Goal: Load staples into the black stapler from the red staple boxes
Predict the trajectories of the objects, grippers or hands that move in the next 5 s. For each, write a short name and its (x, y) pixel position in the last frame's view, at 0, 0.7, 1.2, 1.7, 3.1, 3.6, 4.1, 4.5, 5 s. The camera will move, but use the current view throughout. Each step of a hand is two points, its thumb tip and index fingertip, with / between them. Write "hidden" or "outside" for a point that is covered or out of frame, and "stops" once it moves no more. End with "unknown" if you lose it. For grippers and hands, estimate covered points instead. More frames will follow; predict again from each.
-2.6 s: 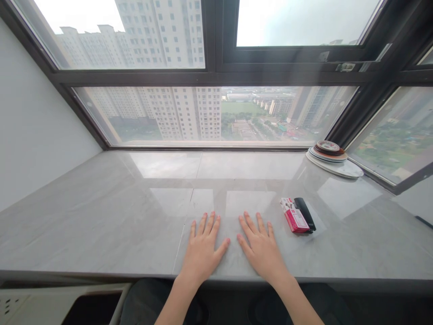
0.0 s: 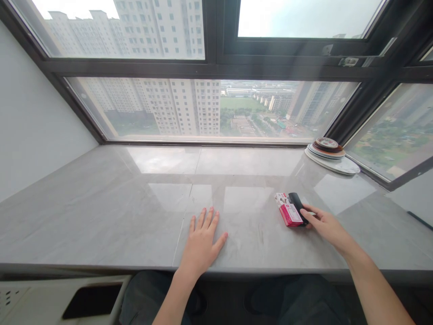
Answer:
black stapler: (298, 208) (235, 212) (246, 219) (245, 219) (230, 215) (246, 216) stops
red staple box: hidden hidden (218, 223) (218, 223) (218, 223) (232, 237) (235, 235) (225, 240) (222, 239)
red staple box: (292, 213) (221, 220) (193, 203) (176, 229) stops
small white printed box: (282, 199) (221, 204) (221, 200) stops
right hand: (302, 210)/(302, 206) (237, 216)/(238, 204) (250, 222)/(254, 208) (249, 222)/(252, 208) (227, 211)/(229, 207) (258, 224)/(254, 236) (250, 230)/(254, 236) (227, 220)/(226, 220) (227, 238)/(227, 240)

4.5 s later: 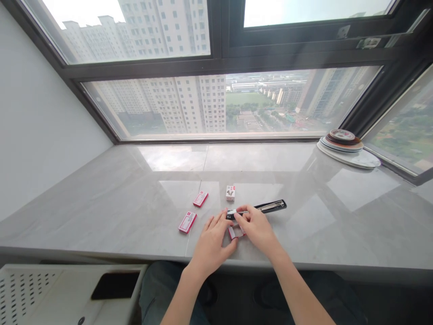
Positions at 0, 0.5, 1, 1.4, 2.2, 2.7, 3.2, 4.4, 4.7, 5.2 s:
black stapler: (256, 209) (256, 210) (254, 210) (256, 210) (240, 209) (241, 209) (255, 216) (189, 201) stops
red staple box: (235, 232) (232, 231) (243, 228) (244, 228) (233, 232) (199, 218) hidden hidden hidden hidden
red staple box: (200, 199) (200, 199) (200, 199) (200, 199) (200, 199) (200, 199) (216, 193) hidden hidden hidden
small white printed box: (230, 192) (230, 192) (230, 192) (230, 192) (230, 192) (230, 192) (230, 192) (182, 191) stops
left hand: (234, 239)/(237, 227) (233, 238)/(235, 222) (228, 228)/(228, 237) (239, 226)/(239, 215) (234, 233)/(234, 229) (206, 217)/(205, 211) (231, 206)/(227, 190) (182, 201)/(187, 194) stops
right hand: (237, 213)/(236, 213) (237, 230)/(238, 232) (258, 228)/(260, 236) (281, 212)/(280, 206) (241, 212)/(245, 208) (244, 212)/(245, 208) (253, 213)/(256, 222) (188, 209)/(190, 199) stops

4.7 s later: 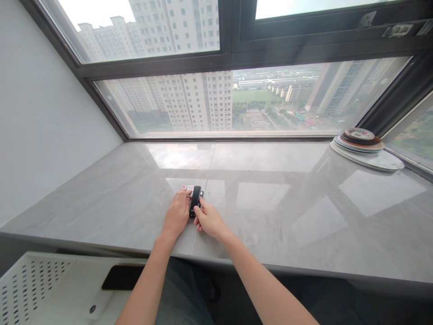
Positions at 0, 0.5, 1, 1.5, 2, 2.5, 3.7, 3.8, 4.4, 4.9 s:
left hand: (189, 200)/(194, 192) (187, 200)/(193, 191) (185, 198)/(184, 186) (233, 221)/(235, 206) (244, 228)/(241, 209) stops
right hand: (194, 207)/(195, 197) (195, 208)/(196, 197) (204, 209)/(208, 195) (264, 224)/(263, 206) (259, 227)/(260, 207) stops

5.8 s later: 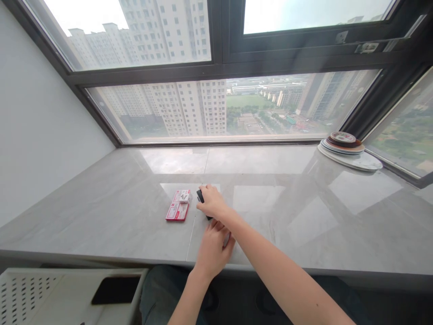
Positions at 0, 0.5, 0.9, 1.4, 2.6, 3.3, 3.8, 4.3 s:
black stapler: (203, 201) (231, 203) (245, 199) stops
red staple box: (181, 212) (181, 212) (181, 212) (199, 222) (237, 225) (249, 226) (245, 229) (246, 229)
left hand: (231, 235)/(237, 230) (234, 224)/(237, 211) (228, 218)/(229, 206) (197, 229)/(199, 218) (238, 233)/(239, 214) (234, 223)/(235, 215) (237, 227)/(237, 222) (239, 226)/(241, 223)
right hand: (201, 203)/(200, 191) (228, 204)/(227, 197) (272, 192)/(264, 192) (262, 229)/(257, 229) (246, 224)/(245, 227) (261, 231)/(258, 220) (250, 235)/(248, 224) (249, 233)/(248, 225)

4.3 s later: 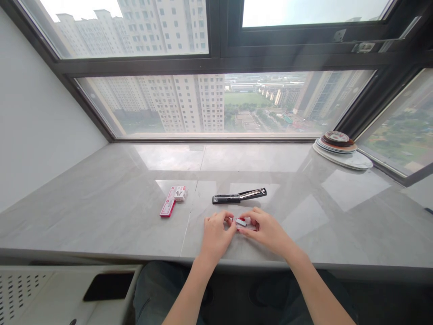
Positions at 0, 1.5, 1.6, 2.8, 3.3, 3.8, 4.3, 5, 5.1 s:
black stapler: (239, 197) (239, 197) (239, 197) (250, 210) (249, 210) (239, 210) (244, 205) (243, 218) (242, 218)
red staple box: (240, 225) (244, 226) (243, 227) (245, 228) (245, 228) (245, 228) (245, 228) (219, 223) (217, 228)
silver staple strip: (241, 222) (243, 220) (243, 220) (229, 212) (230, 212) (230, 212) hidden hidden hidden
left hand: (234, 223)/(235, 219) (236, 221)/(237, 223) (235, 221)/(237, 223) (231, 218)/(231, 210) (231, 218)/(231, 211) (232, 219)/(231, 210) (224, 216)/(231, 209) (227, 226)/(225, 209) (225, 239)/(227, 216)
right hand: (243, 229)/(242, 222) (246, 222)/(245, 222) (246, 222)/(245, 222) (236, 211)/(233, 211) (242, 217)/(241, 216) (246, 206)/(246, 202) (247, 207)/(250, 205) (243, 218)/(243, 210) (243, 218)/(242, 210)

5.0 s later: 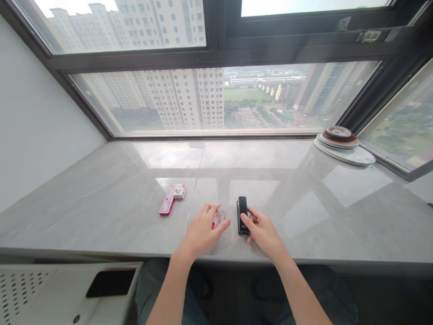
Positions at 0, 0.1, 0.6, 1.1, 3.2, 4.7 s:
black stapler: (243, 215) (241, 215) (239, 214) (238, 214) (239, 215) (314, 199)
red staple box: (219, 220) (216, 226) (229, 221) (228, 221) hidden hidden
red staple box: (171, 190) (171, 190) (171, 190) (171, 190) (171, 190) (309, 207)
red staple box: (166, 206) (166, 206) (166, 206) (184, 219) hidden hidden
small white printed box: (179, 190) (179, 190) (179, 190) (179, 190) (179, 190) (297, 188)
left hand: (226, 223)/(224, 207) (225, 236)/(226, 213) (231, 227)/(230, 205) (189, 225)/(186, 208) (205, 203)/(204, 195) (300, 190)/(283, 181)
right hand: (243, 215)/(242, 207) (242, 215)/(242, 207) (239, 214)/(238, 207) (239, 215)/(240, 207) (242, 220)/(247, 208) (310, 219)/(306, 210)

